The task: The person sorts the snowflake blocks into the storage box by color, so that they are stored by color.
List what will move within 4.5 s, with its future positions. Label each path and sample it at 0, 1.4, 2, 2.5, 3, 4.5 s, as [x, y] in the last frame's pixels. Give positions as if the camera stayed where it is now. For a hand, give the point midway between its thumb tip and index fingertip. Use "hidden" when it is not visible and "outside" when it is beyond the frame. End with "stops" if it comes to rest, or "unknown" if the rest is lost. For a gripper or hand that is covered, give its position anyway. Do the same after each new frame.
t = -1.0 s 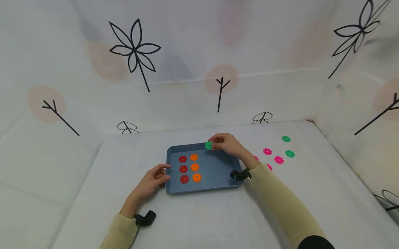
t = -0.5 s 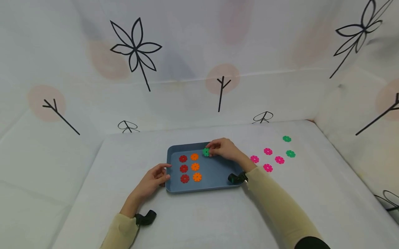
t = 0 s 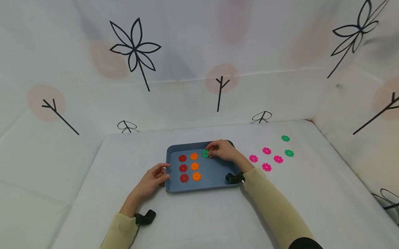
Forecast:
right hand: [213, 152] [213, 153] [213, 151] [214, 145] [235, 138] [297, 152]

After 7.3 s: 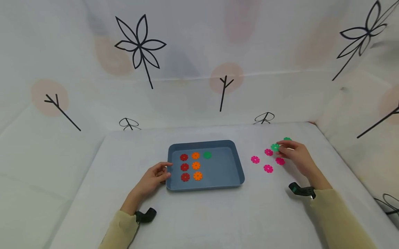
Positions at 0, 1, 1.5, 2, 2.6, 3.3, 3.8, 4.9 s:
green snowflake block: [275, 147] [232, 152] [218, 156] [210, 157] [209, 159] [209, 161] [209, 162] [210, 164]
right hand: [286, 145] [239, 150] [224, 154] [216, 154] [217, 157] stops

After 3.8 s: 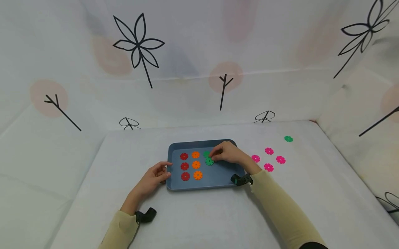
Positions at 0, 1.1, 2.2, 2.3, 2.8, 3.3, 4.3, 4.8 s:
right hand: [217, 159] [216, 157] [247, 138] [254, 137] [292, 138] [302, 139] [296, 141] [298, 141]

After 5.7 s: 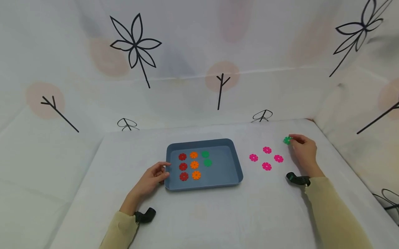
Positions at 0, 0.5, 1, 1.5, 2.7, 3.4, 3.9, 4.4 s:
green snowflake block: [287, 140] [278, 137] [261, 140] [239, 148] [215, 164] [211, 165] [212, 167] [211, 170]
right hand: [298, 138] [288, 134] [270, 136] [247, 147] [222, 161] [218, 162] [218, 165] [218, 167]

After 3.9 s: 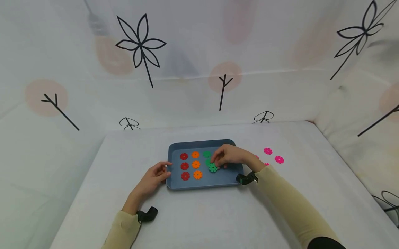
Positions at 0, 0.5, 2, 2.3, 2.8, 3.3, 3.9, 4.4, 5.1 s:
right hand: [219, 165] [219, 167] [257, 142] [271, 145] [276, 148] stops

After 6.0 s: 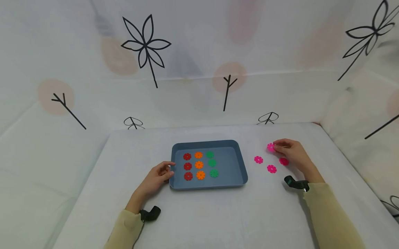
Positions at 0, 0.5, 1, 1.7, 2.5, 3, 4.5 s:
pink snowflake block: [271, 147] [260, 141] [247, 140] [228, 144] [221, 147] [220, 151] [219, 151]
right hand: [281, 145] [269, 139] [256, 138] [236, 142] [228, 145] [227, 148] [231, 145]

